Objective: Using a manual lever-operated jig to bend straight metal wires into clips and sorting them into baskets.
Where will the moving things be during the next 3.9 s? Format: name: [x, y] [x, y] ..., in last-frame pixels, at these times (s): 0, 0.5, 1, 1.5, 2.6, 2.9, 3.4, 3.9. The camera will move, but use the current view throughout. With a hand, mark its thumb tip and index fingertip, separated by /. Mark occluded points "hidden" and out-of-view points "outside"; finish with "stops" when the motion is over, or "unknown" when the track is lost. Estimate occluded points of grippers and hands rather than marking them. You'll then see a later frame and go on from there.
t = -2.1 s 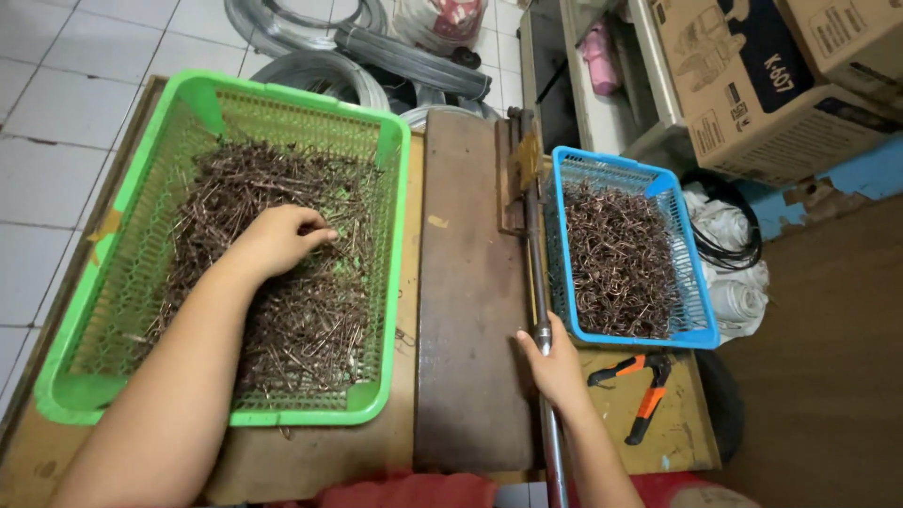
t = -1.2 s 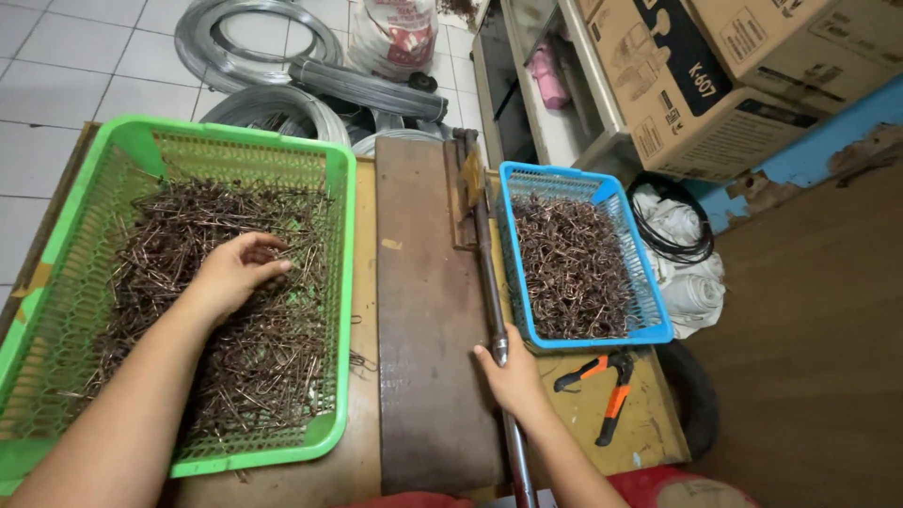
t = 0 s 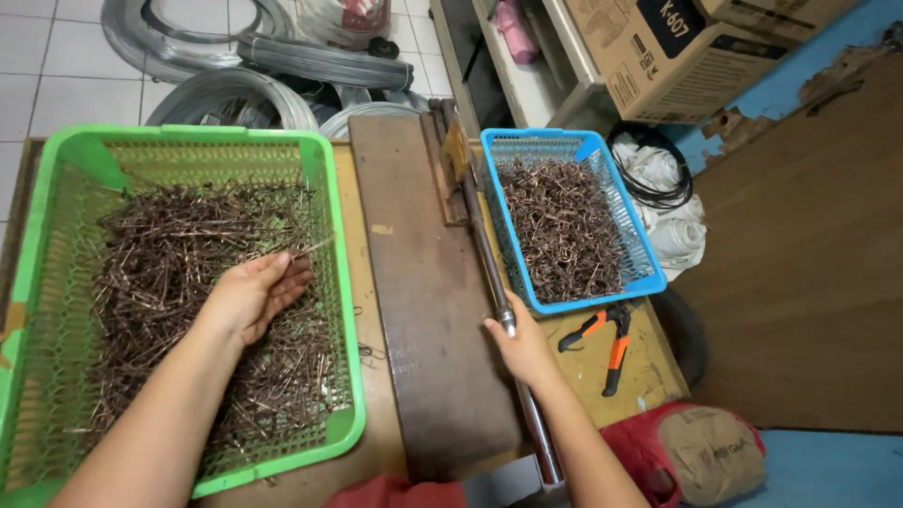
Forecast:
steel jig lever: [505, 310] [500, 313] [516, 310] [557, 250] [520, 301] [512, 307] stops
copper wire clip: [309, 250] [302, 256] [342, 241] [426, 178] [447, 180] [444, 179] [448, 180] [457, 178]
left hand: [286, 254]/[295, 254] [289, 257]/[285, 255] [334, 239]/[326, 234] [406, 181]/[400, 181] [441, 173]/[438, 176] [440, 174]/[437, 176] [442, 175]/[439, 177] [433, 153]/[414, 139]
right hand: [487, 322]/[503, 290] [482, 327]/[499, 293] [503, 332]/[508, 300] [544, 265]/[544, 229] [504, 319]/[512, 276] [499, 319]/[504, 294] stops

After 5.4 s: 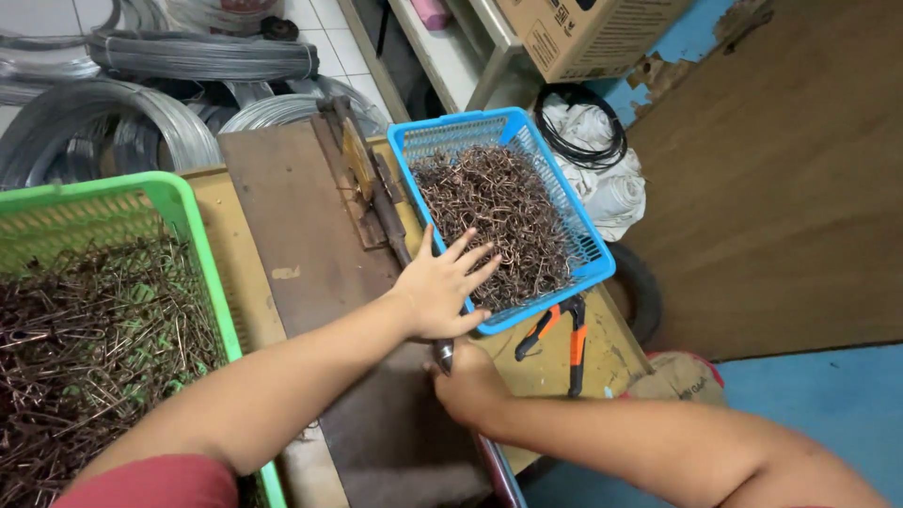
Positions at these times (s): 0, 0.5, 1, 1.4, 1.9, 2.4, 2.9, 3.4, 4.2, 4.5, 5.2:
steel jig lever: [439, 340] [442, 339] [441, 347] [458, 340] [464, 336] [441, 348] [441, 349] [444, 353] stops
copper wire clip: [358, 186] [358, 186] [347, 194] [348, 200] [340, 241] [316, 262] hidden hidden hidden hidden hidden
copper wire clip: hidden hidden hidden hidden hidden hidden hidden hidden hidden [148, 315] [167, 309]
left hand: [492, 314]/[502, 257] [499, 315]/[501, 244] [337, 197]/[328, 179] [338, 197]/[336, 193] [331, 230]/[331, 226] [324, 249]/[321, 258] [277, 217]/[298, 193] [175, 335]/[137, 275] [184, 350]/[178, 352] [152, 328]/[150, 295] [159, 313]/[175, 297]
right hand: [429, 361]/[436, 346] [426, 358]/[436, 334] [422, 369]/[439, 333] [445, 368]/[462, 308] [449, 362]/[466, 299] [427, 369]/[439, 321] [428, 368]/[438, 322] [426, 369]/[433, 307] stops

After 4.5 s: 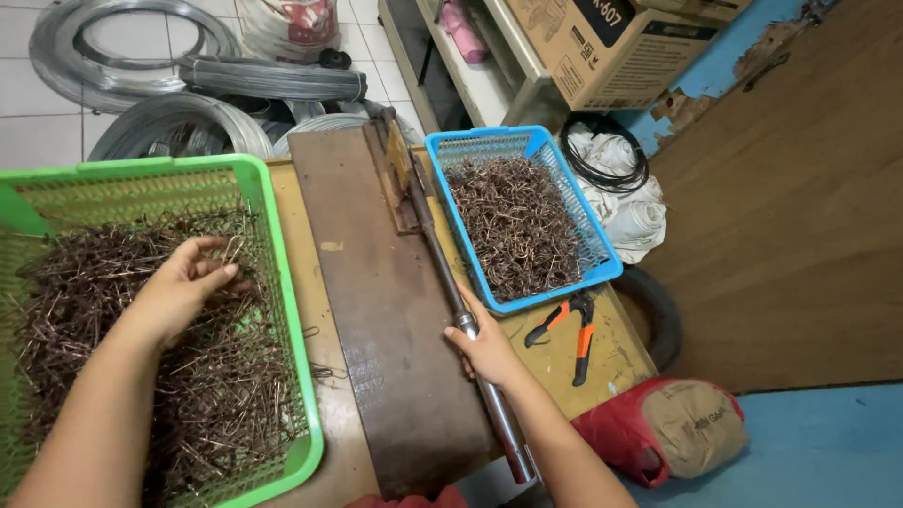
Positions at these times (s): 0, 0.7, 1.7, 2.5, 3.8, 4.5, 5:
steel jig lever: [464, 320] [460, 320] [479, 287] [465, 305] [461, 309] stops
copper wire clip: [233, 257] [249, 252] [398, 186] [400, 184] [406, 178] stops
left hand: [232, 270]/[231, 246] [239, 258]/[251, 248] [390, 183]/[387, 182] [380, 195]/[380, 190] [488, 256]/[500, 212] [519, 302]/[532, 268] [513, 302]/[530, 268]
right hand: [447, 331]/[456, 279] [444, 329]/[454, 279] [469, 311]/[469, 257] [452, 318]/[462, 284] [446, 327]/[460, 324] [442, 333]/[455, 325] [444, 329]/[456, 332]

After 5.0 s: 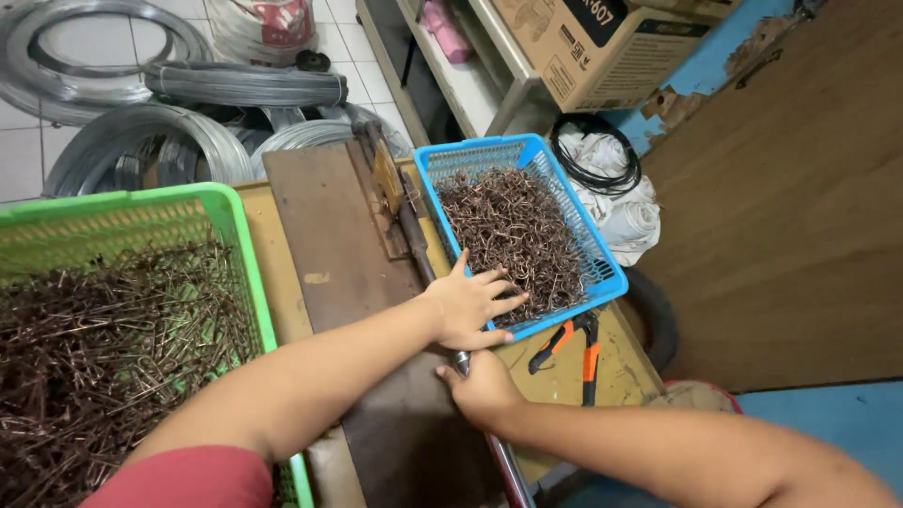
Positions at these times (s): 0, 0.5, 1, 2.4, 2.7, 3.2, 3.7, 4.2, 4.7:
steel jig lever: [456, 349] [454, 348] [456, 347] [474, 343] [459, 357] stops
copper wire clip: [392, 203] [392, 203] [392, 203] [382, 260] [312, 279] hidden hidden hidden hidden
left hand: [515, 338]/[530, 295] [509, 337]/[531, 292] [511, 322]/[520, 271] [367, 250]/[367, 247] [291, 270]/[290, 270] [363, 201]/[361, 191] [263, 266]/[209, 207] [243, 367]/[206, 328] [229, 374]/[226, 361]
right hand: [439, 367]/[452, 367] [438, 363]/[443, 355] [437, 354]/[453, 362] [462, 368]/[477, 306] [448, 375]/[461, 325] [444, 374]/[455, 327] [448, 370]/[462, 313] stops

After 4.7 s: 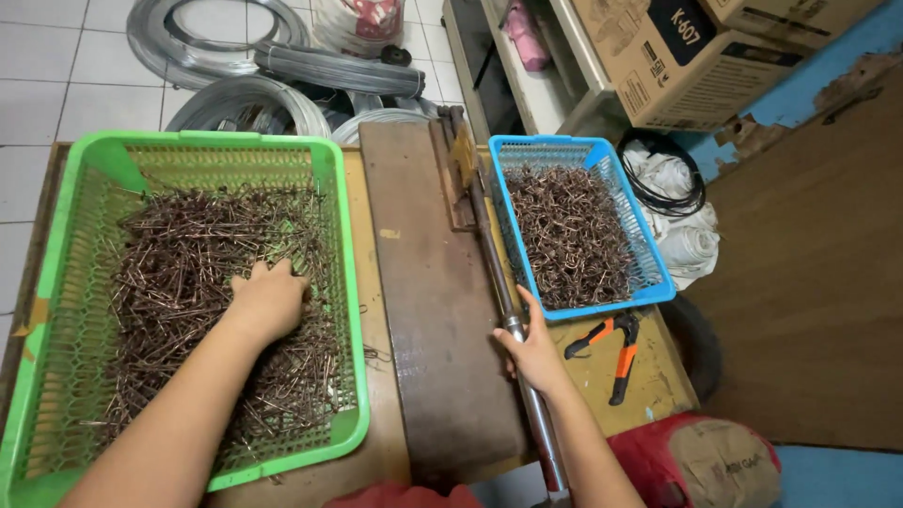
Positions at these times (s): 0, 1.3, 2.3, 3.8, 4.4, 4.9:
steel jig lever: [512, 323] [514, 322] [513, 323] [559, 245] [555, 245] [547, 264]
copper wire clip: hidden [264, 245] [293, 255] [417, 183] [435, 189] [450, 181]
left hand: [307, 305]/[306, 295] [251, 246]/[259, 235] [287, 254]/[295, 235] [401, 185]/[400, 171] [420, 188]/[418, 178] [441, 180]/[433, 172]
right hand: [497, 333]/[520, 287] [498, 333]/[514, 291] [498, 334]/[511, 296] [547, 260]/[552, 216] [541, 257]/[546, 208] [532, 279]/[540, 231]

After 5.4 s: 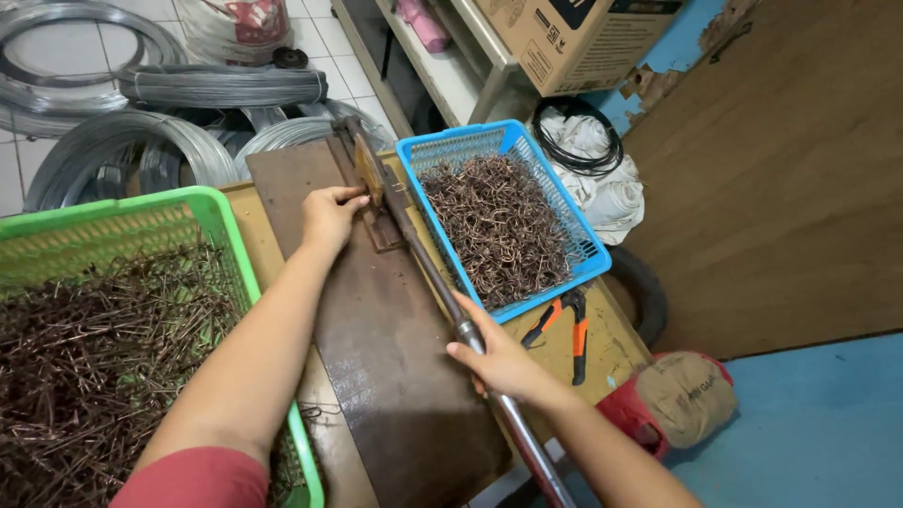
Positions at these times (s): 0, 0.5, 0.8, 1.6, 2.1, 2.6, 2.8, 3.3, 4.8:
left hand: [367, 198]/[361, 187] [359, 202]/[355, 195] [362, 203]/[358, 194] [507, 291]/[508, 234] [507, 297]/[509, 244] [509, 295]/[508, 242] [510, 296]/[511, 237] [508, 297]/[513, 239] [360, 205]/[355, 193]
right hand: [452, 349]/[453, 294] [449, 345]/[453, 309] [446, 338]/[448, 302] [436, 347]/[446, 312] [439, 356]/[450, 351] [442, 355]/[448, 352] [442, 352]/[441, 348] [440, 351]/[442, 332] [435, 353]/[454, 319]

